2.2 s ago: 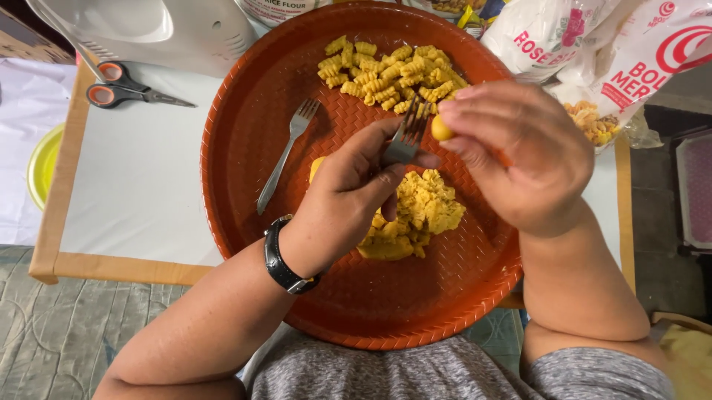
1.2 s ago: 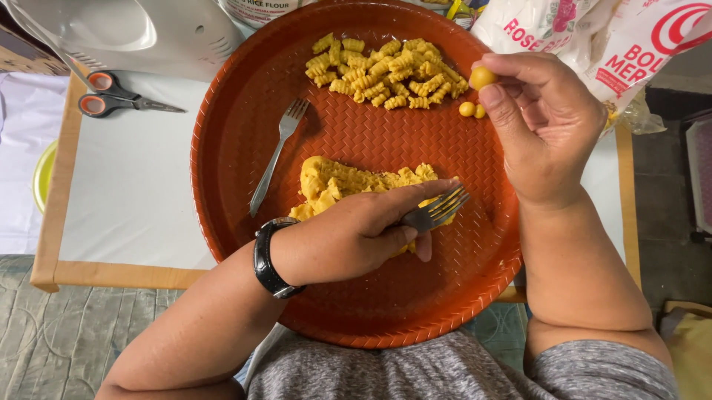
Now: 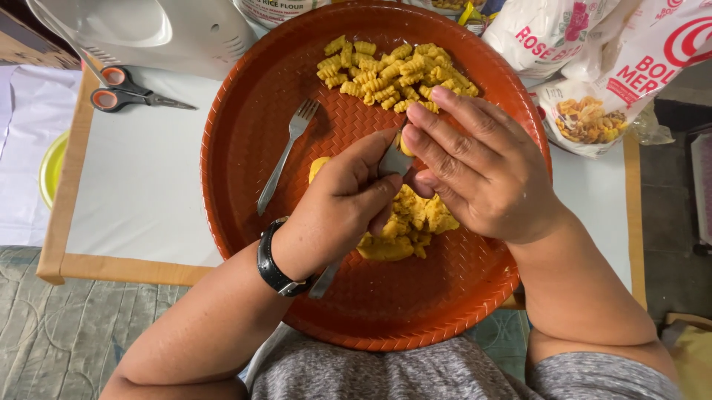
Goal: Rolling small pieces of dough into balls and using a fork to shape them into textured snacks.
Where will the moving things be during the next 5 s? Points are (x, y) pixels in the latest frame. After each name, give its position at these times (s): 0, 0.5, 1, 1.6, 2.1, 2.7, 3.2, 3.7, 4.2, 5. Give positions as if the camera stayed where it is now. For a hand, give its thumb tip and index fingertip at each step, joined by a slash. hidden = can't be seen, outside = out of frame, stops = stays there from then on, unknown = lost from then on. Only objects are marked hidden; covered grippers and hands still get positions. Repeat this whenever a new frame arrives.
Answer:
small yellow dough piece: (407, 143) (412, 137) (414, 139) (413, 148) (414, 144) (417, 147) (418, 145) (419, 134) (416, 132) (419, 140)
left hand: (401, 176)/(411, 172) (402, 174)/(417, 166) (400, 177)/(420, 168) (401, 184)/(418, 184) (399, 187)/(427, 152) (403, 187)/(426, 145) (404, 185)/(428, 137) (406, 182)/(424, 171) (402, 181)/(429, 147) (403, 186)/(430, 134)
right hand: (421, 178)/(408, 131) (430, 199)/(400, 137) (431, 195)/(395, 138) (443, 182)/(405, 127) (448, 184)/(411, 127) (451, 177)/(415, 119) (446, 168)/(416, 112) (438, 194)/(404, 141) (445, 205)/(406, 153) (465, 191)/(427, 124)

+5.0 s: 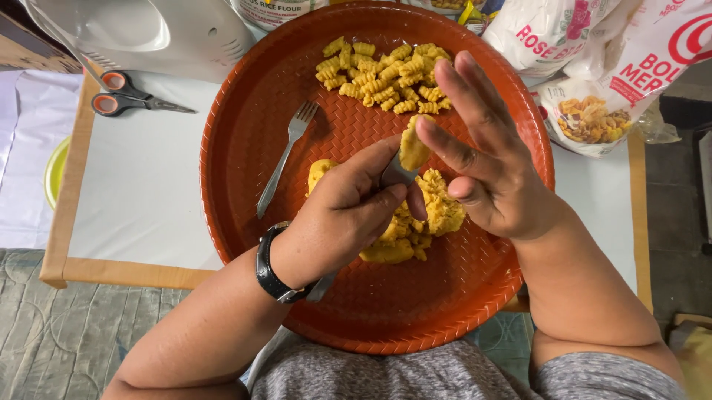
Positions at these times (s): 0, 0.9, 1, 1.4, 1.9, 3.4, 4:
metal fork: (396, 173) (396, 175) (396, 176) (404, 188) (405, 187) (404, 186) (409, 184)
small yellow dough piece: (415, 143) (417, 143) (416, 144) (430, 152) (432, 150) (430, 143) (434, 142)
left hand: (400, 190)/(427, 137) (402, 193)/(427, 153) (402, 193)/(429, 150) (403, 200)/(432, 164) (406, 206)/(438, 150) (401, 205)/(435, 148) (407, 202)/(431, 166)
right hand: (462, 194)/(422, 127) (436, 187)/(409, 125) (440, 188)/(409, 122) (414, 189)/(442, 108) (423, 179)/(457, 102) (419, 178)/(431, 154) (434, 170)/(429, 141)

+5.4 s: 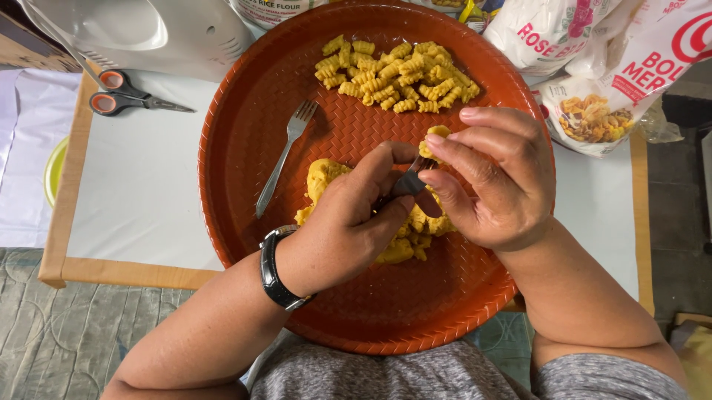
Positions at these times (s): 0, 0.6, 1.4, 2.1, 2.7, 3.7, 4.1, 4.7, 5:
left hand: (407, 202)/(425, 167) (408, 202)/(428, 157) (408, 203)/(428, 156) (407, 205)/(433, 155) stops
right hand: (429, 180)/(432, 140) (439, 169)/(439, 136) (443, 157)/(446, 139) (440, 157)/(445, 134) (452, 153)/(447, 128) stops

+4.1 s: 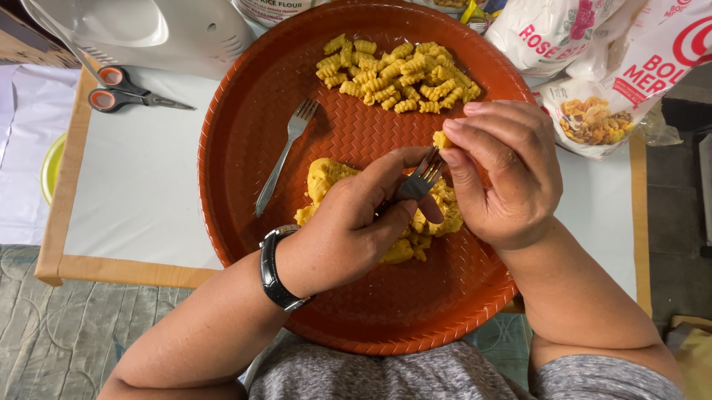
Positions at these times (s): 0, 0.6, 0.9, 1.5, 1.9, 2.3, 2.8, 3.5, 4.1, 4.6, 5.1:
metal fork: (412, 188) (413, 189) (413, 190) (414, 191) (415, 192) (415, 191) (415, 191) (412, 188) (385, 157) stops
small yellow dough piece: (442, 139) (446, 138) (445, 137) (447, 137) (445, 137) (446, 137) (449, 137) (454, 130) (498, 61) (446, 91) (422, 97)
left hand: (407, 207)/(437, 158) (410, 210)/(437, 157) (408, 209)/(438, 157) (410, 213)/(435, 158) (412, 214)/(437, 159) (412, 212)/(436, 158) (410, 214)/(435, 159) (411, 209)/(436, 158) (388, 175)/(406, 120) (386, 173)/(401, 119) (388, 175)/(400, 121)
right hand: (454, 152)/(450, 126) (455, 151)/(455, 127) (453, 151)/(453, 125) (458, 149)/(456, 123) (458, 151)/(455, 124) (458, 151)/(455, 125) (459, 151)/(456, 125) (452, 143)/(455, 118) (499, 70)/(497, 42) (443, 94)/(434, 72) (430, 94)/(419, 85)

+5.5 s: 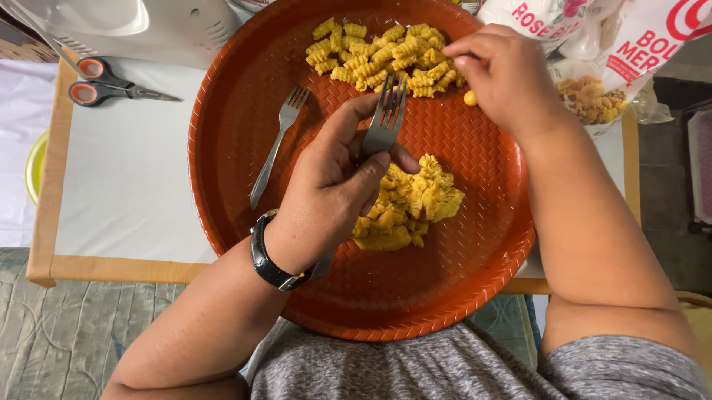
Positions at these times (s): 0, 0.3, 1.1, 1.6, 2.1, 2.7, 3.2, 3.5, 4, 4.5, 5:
metal fork: (378, 139) (378, 139) (389, 150) (384, 153) (386, 152) (392, 158) (389, 156) (391, 158) (391, 159) (393, 159) (399, 162)
small yellow dough piece: (471, 98) (472, 98) (400, 135) (394, 129) (403, 126) (409, 134) (411, 121) (416, 124) (414, 124) (411, 133) (420, 131)
left hand: (382, 158)/(395, 105) (384, 156)/(396, 102) (396, 165)/(411, 119) (393, 164)/(410, 127) (390, 166)/(408, 129) (398, 173)/(419, 131) (396, 170)/(416, 133) (399, 172)/(419, 133) (397, 175)/(415, 123) (397, 174)/(420, 136) (403, 178)/(425, 133)
right hand: (457, 64)/(445, 54) (473, 103)/(472, 91) (415, 132)/(401, 125) (418, 165)/(396, 120) (414, 170)/(389, 125) (423, 165)/(399, 107) (415, 171)/(386, 124) (427, 176)/(397, 127) (424, 168)/(395, 118) (429, 161)/(400, 109) (456, 156)/(434, 97)

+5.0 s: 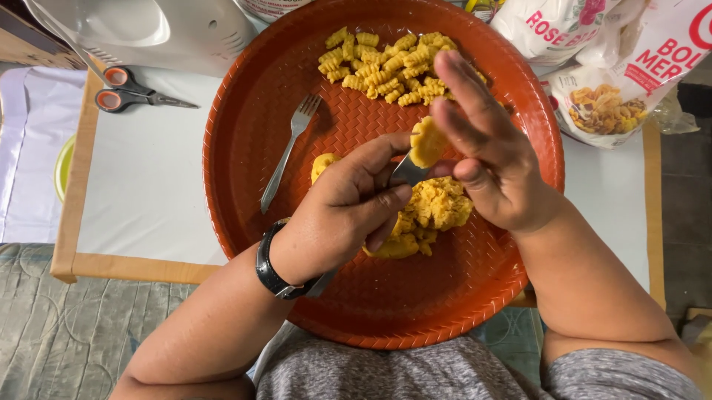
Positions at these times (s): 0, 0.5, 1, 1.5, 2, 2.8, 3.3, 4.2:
right hand: (462, 167)/(440, 110) (448, 194)/(430, 139) (426, 210)/(401, 154) (435, 189)/(405, 138) (465, 194)/(464, 139) (442, 184)/(418, 117) (431, 189)/(456, 99) (425, 192)/(461, 109)

